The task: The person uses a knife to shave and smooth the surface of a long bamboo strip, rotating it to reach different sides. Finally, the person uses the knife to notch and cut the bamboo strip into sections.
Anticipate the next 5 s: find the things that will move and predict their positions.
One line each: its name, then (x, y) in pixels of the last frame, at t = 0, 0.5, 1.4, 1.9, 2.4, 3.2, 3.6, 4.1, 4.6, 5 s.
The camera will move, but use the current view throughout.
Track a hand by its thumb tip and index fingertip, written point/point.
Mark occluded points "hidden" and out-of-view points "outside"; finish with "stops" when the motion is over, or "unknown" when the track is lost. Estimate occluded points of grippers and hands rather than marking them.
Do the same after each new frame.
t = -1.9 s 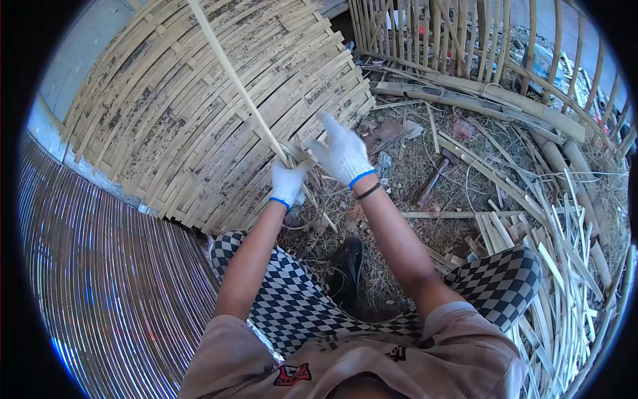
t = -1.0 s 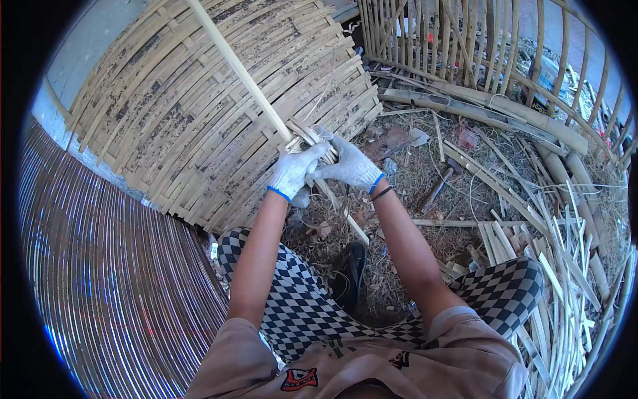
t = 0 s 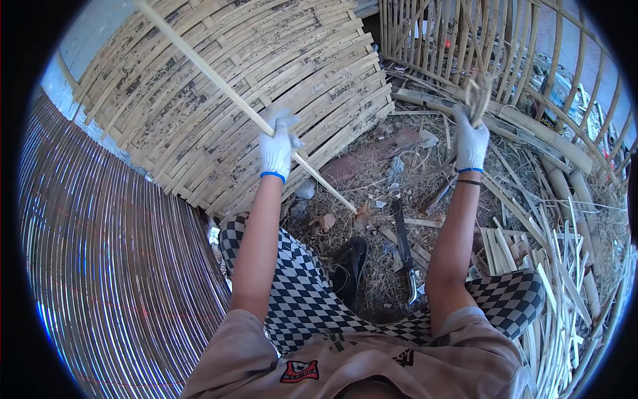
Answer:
long pale bamboo strip: (249, 112) (312, 111) (259, 111) (271, 109) (259, 110) (275, 110) (290, 107) (266, 115) (251, 131) (270, 126)
bundle of bamboo shavings: (476, 102) (336, 136) (309, 136) (318, 140) (303, 135) (320, 146) (329, 144) (436, 108) hidden hidden
left hand: (281, 118)/(287, 111) (341, 136)/(344, 136) (313, 125)/(308, 118) (324, 132)/(323, 125) (309, 122)/(308, 117) (314, 124)/(316, 123) (316, 125)/(318, 127) (282, 122)/(290, 119) (259, 120)/(270, 121) (273, 110)/(283, 109)
right hand: (456, 108)/(457, 114) (339, 158)/(349, 146) (334, 169)/(356, 124) (325, 175)/(335, 157) (319, 175)/(337, 141) (316, 176)/(327, 157) (324, 175)/(324, 160) (419, 117)/(418, 126) (609, 237)/(598, 271) (400, 207)/(413, 208)

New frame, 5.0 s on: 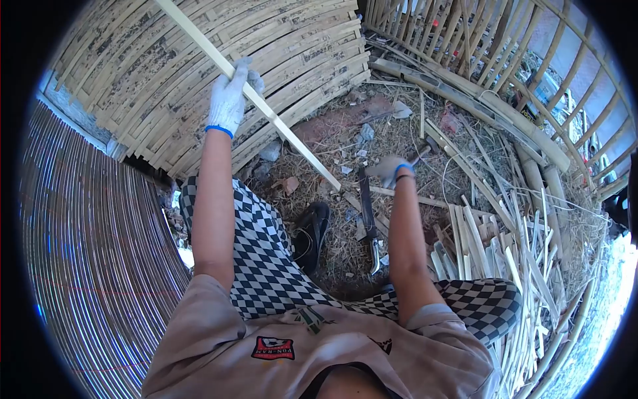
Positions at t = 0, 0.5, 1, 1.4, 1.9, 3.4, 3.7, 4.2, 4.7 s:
long pale bamboo strip: (237, 80) (215, 87) (196, 69) (182, 84) (189, 83) (213, 67) (215, 64) (207, 65) (205, 70)
long knife with metal handle: (369, 219) (363, 189) (364, 205) (365, 206) (369, 177) (390, 155) stops
left hand: (243, 63)/(253, 63) (197, 62)/(213, 59) (169, 33)/(188, 36) (155, 55)/(172, 59) (166, 55)/(183, 58) (195, 35)/(209, 43) (199, 32)/(213, 42) (192, 37)/(209, 46) (189, 40)/(205, 49)
right hand: (368, 174)/(380, 176) (358, 200)/(367, 197) (360, 206)/(372, 197) (361, 209)/(376, 197) (370, 176)/(374, 173) (321, 148)/(321, 127) (327, 146)/(316, 115) (296, 110)/(294, 97) (306, 114)/(301, 101)

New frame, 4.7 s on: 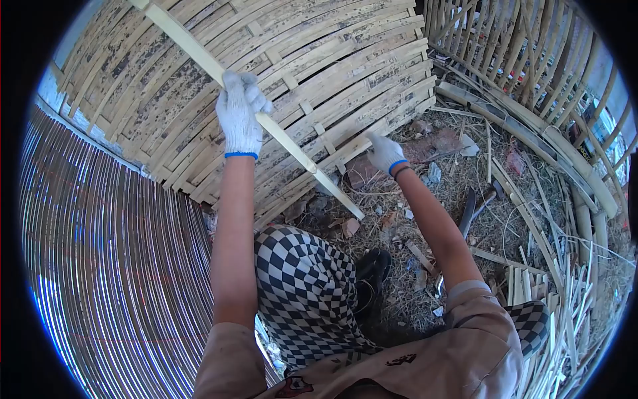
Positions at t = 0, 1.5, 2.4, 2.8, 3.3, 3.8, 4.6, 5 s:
long pale bamboo strip: (254, 112) (267, 107) (251, 113) (263, 109) (277, 104) (280, 104) (286, 99) (288, 100)
long knife with metal handle: (464, 227) (464, 227) (460, 242) (426, 254) (479, 255) stops
reddish-brown wooden block: (409, 155) (409, 155) (409, 155) (409, 155) (409, 155) (409, 155) (437, 173) (424, 186)
small grey stone: (434, 174) (434, 174) (434, 174) (434, 174) (434, 174) (448, 194) (444, 209) (442, 218)
left hand: (227, 69)/(252, 81) (243, 60)/(268, 73) (180, 72)/(213, 70) (202, 71)/(229, 67) (208, 70)/(224, 68) (211, 71)/(222, 82) (215, 61)/(238, 66) (216, 57)/(245, 56)
right hand: (373, 152)/(367, 136) (426, 188)/(413, 158) (447, 260)/(456, 258) (434, 225)/(435, 230) (453, 244)/(470, 255) (445, 190)/(455, 187) (454, 167)/(448, 176) (417, 196)/(419, 201)

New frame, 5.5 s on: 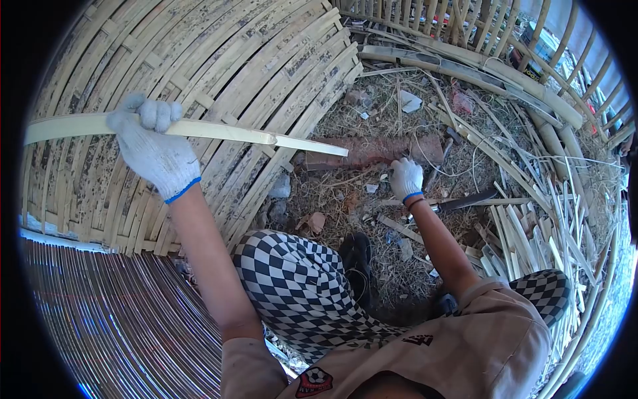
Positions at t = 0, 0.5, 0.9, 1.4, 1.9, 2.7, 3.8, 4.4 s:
long pale bamboo strip: (184, 127) (183, 124) (185, 119) (188, 113) (187, 99) (202, 94) (190, 100) (229, 129)
long knife with metal handle: (454, 204) (454, 204) (454, 204) (460, 207) (456, 205) (460, 200) (366, 139) (333, 147)
small grey stone: (402, 173) (399, 166) (393, 194) (392, 305) stops
left hand: (114, 106)/(138, 106) (118, 100)/(146, 92) (117, 95)/(151, 85) (126, 89)/(158, 78) (127, 94)/(179, 64) (181, 77)/(188, 66) (120, 101)/(205, 73) (153, 94)/(240, 99)
right hand: (392, 174)/(396, 168) (404, 185)/(409, 170) (394, 214)/(401, 198) (406, 209)/(420, 206) (427, 211)/(431, 217) (433, 206)/(432, 210) (351, 185)/(361, 183) (340, 188)/(347, 190)

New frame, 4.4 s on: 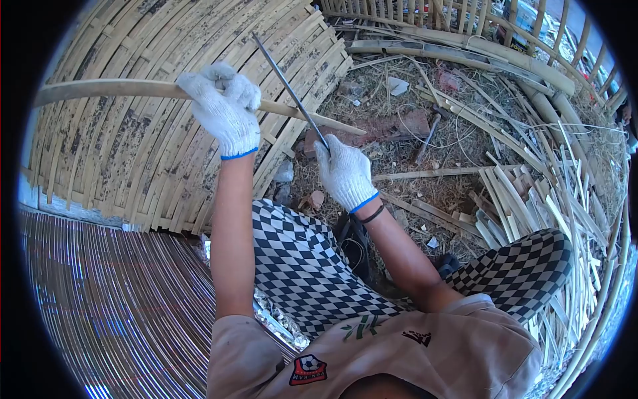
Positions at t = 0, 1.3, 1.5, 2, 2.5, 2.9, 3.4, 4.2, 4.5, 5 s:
long pale bamboo strip: (224, 96) (152, 90) (163, 46) (182, 27) (189, 31) (173, 46) (163, 64) (166, 117) (173, 116) (182, 120)
long knife with metal handle: (302, 108) (297, 94) (283, 63) (224, 29) (245, 31) (205, 46) (210, 72) (288, 104) (303, 102) (317, 102)
left hand: (177, 76)/(231, 77) (77, 75)/(101, 56) (87, 31)/(124, 18) unknown
right hand: (319, 147)/(327, 150) (321, 134)/(329, 134) (315, 97)/(325, 99) (244, 44)/(264, 45) (259, 51)/(280, 59) (226, 64)/(244, 60) (234, 87)/(252, 84) (307, 132)/(316, 133) (316, 134)/(323, 133) (329, 139)/(335, 140)

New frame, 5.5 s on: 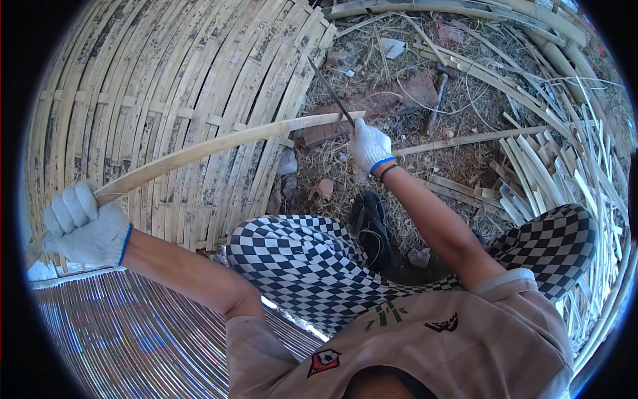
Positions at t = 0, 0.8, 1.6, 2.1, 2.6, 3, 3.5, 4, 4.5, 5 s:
long pale bamboo strip: (150, 172) (155, 170) (142, 168) (95, 207) (84, 229) (102, 202) (120, 189) (113, 186) (112, 186) (107, 187)
long knife with metal handle: (337, 100) (356, 105) (364, 102) (234, 112) (159, 174) (176, 148) (200, 136) (209, 133) (246, 115) (233, 119)
left hand: (39, 240)/(68, 238) (41, 232)/(69, 233) (43, 217)/(66, 215) (37, 224)/(62, 221) unknown
right hand: (354, 136)/(357, 133) (368, 130)/(372, 129) (372, 125)/(379, 124) (280, 148)/(289, 135) (217, 214)/(223, 203) (231, 180)/(237, 167) (250, 166)/(253, 155) (257, 167)/(261, 155) (288, 145)/(290, 139) (278, 150)/(285, 144)

